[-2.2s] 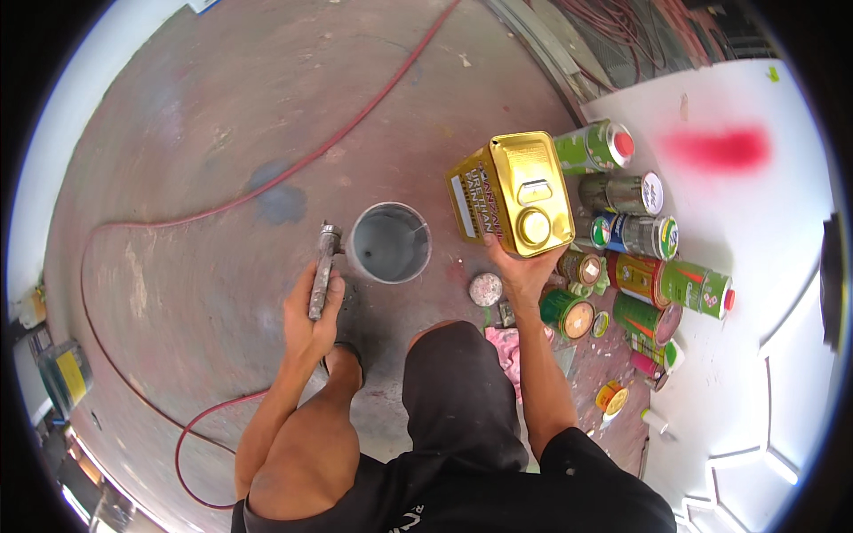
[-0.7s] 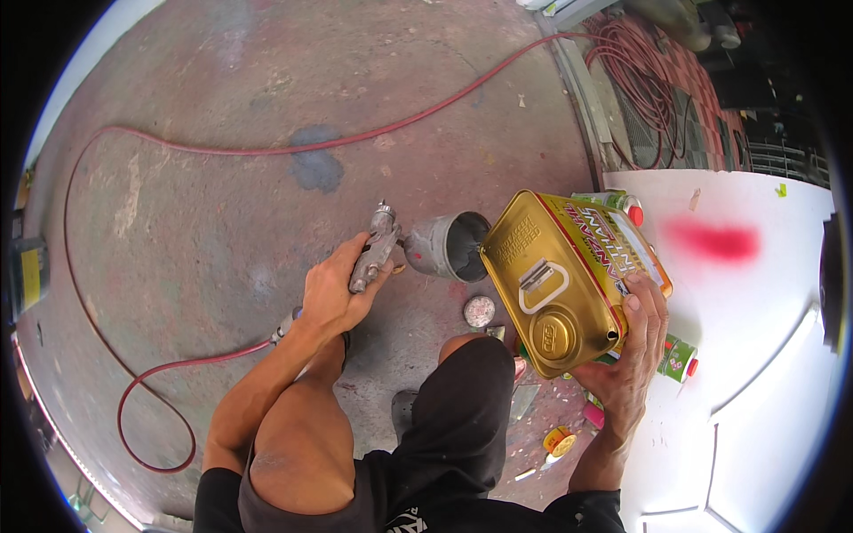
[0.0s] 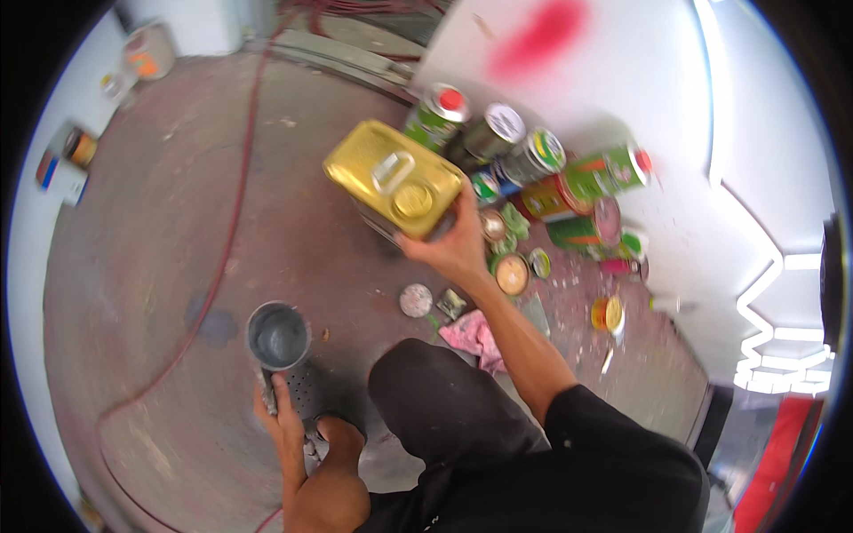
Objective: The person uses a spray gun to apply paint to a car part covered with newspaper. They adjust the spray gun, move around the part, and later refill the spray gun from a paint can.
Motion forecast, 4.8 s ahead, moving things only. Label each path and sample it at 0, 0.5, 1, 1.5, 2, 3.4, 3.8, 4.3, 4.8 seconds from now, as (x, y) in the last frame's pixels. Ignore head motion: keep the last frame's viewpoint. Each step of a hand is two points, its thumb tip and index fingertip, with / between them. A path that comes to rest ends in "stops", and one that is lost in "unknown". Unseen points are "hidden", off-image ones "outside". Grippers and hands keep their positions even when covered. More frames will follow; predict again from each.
metal spray gun with cup: (267, 373) (232, 381) (249, 369) (220, 381) (231, 394) (219, 393) (231, 383) (244, 381) (227, 401)
gold rectangular thinner can: (396, 184) (414, 161) (409, 169) stops
pink rag: (473, 337) (473, 337) (473, 337) (536, 349) (492, 343) (492, 343) hidden hidden hidden
light green rag: (512, 227) (512, 227) (512, 227) (512, 227) (512, 227) (488, 156) (366, 186) (247, 304) (319, 261)
left hand: (270, 375)/(271, 369) (244, 381)/(254, 380) (258, 368)/(266, 369) (223, 380)/(227, 376) (237, 383)/(241, 377) (239, 397)/(238, 393) (244, 389)/(231, 383) (258, 391)/(234, 385) (241, 407)/(231, 404)
right hand: (397, 239)/(436, 172) (410, 212)/(461, 168) (493, 362)/(501, 342) (531, 388)/(535, 379) (529, 276)/(534, 271) (496, 172)/(502, 150) (362, 201)/(366, 164) (243, 309)/(256, 295) (293, 196)/(289, 214)

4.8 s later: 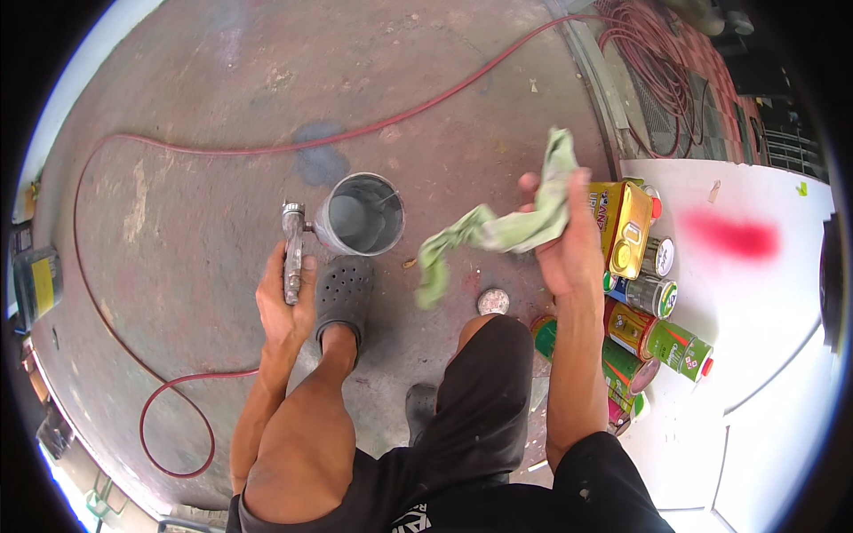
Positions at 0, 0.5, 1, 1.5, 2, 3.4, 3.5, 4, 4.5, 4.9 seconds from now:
metal spray gun with cup: (293, 240) (275, 253) (281, 259) (294, 193) (295, 218) (329, 254) (336, 262) (351, 269) (356, 267) (344, 266)
light green rag: (513, 224) (456, 193) (510, 205) (500, 247) (519, 242) (411, 233) (468, 249) (428, 315) (441, 315) (476, 243)
left hand: (306, 260)/(291, 245) (291, 271)/(284, 261) (294, 271)/(282, 251) (308, 209)/(288, 205) (311, 237)/(299, 231) (334, 276)/(315, 242) (337, 285)/(320, 245) (341, 303)/(335, 255) (336, 298)/(331, 250) (328, 295)/(328, 250)
right hand: (573, 175)/(532, 169) (469, 203)/(510, 166) (532, 227)/(537, 219) (507, 269)/(523, 225) (538, 252)/(557, 249) (441, 316)/(410, 264) (448, 331)/(417, 280) (449, 340)/(423, 299) (433, 323)/(407, 288) (442, 316)/(423, 303)

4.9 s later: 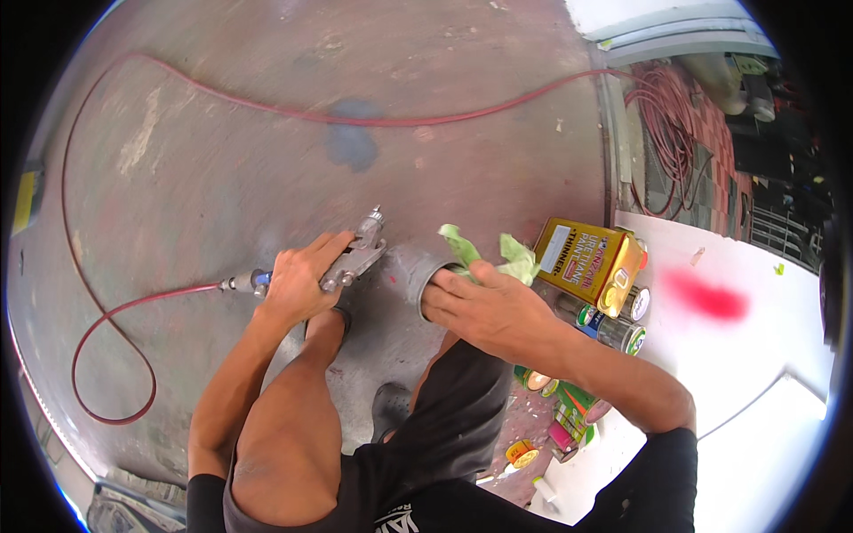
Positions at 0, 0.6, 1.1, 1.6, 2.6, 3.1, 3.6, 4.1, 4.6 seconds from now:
metal spray gun with cup: (361, 253) (334, 249) (330, 241) (348, 247) (313, 182) (309, 186) (349, 233) (322, 232) (305, 189)
light green rag: (500, 259) (387, 340) (469, 257) (502, 271) (538, 262) (527, 258) (416, 331) (384, 310) (503, 268)
left hand: (337, 279)/(350, 234) (324, 270)/(318, 233) (314, 268)/(323, 225) (327, 267)/(340, 226) (323, 201)/(308, 203) (321, 209)/(308, 206) (337, 262)/(339, 217) (302, 256)/(315, 214) (316, 206)/(306, 190)
right hand: (456, 320)/(440, 305) (402, 319)/(398, 316) (427, 303)/(427, 292) (443, 315)/(425, 292) (565, 282)/(572, 219) (541, 292)/(555, 218) (445, 315)/(415, 265) (410, 314)/(389, 289) (500, 300)/(500, 264)

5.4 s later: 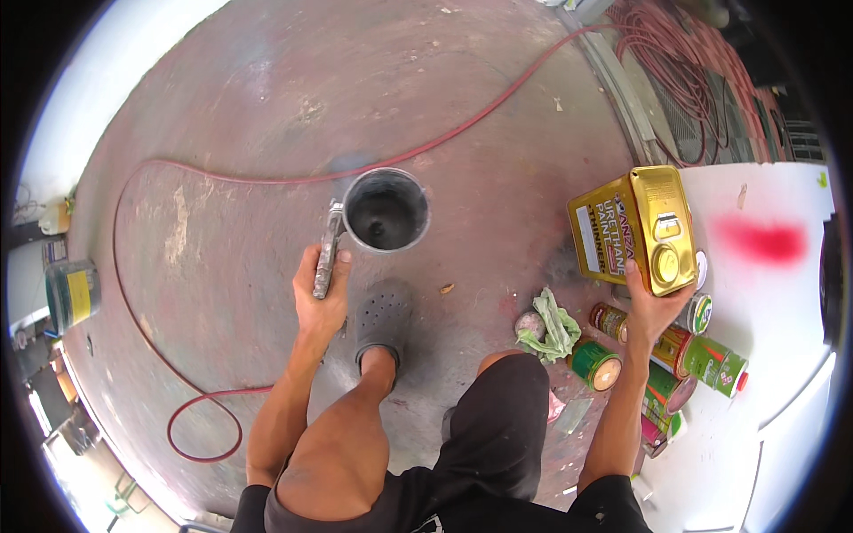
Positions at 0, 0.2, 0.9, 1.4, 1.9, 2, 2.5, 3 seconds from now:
metal spray gun with cup: (331, 240) (358, 244) (390, 257) (397, 260) (398, 261) (397, 262) (341, 258) (324, 277)
gold rectangular thinner can: (634, 231) (640, 217) (585, 236) (584, 230) (588, 231) (588, 231) (577, 227) (646, 237)
left hand: (345, 255)/(337, 252) (370, 259)/(360, 244) (396, 271)/(383, 251) (404, 278)/(388, 255) (405, 282)/(389, 258) (403, 281)/(388, 257) (359, 266)/(355, 258) (333, 279)/(326, 276)
right hand: (631, 260)/(682, 252) (624, 277)/(709, 231) (595, 292)/(673, 223) (599, 294)/(664, 232) (600, 299)/(663, 244) (600, 301)/(664, 245) (571, 283)/(647, 238) (637, 258)/(678, 257)

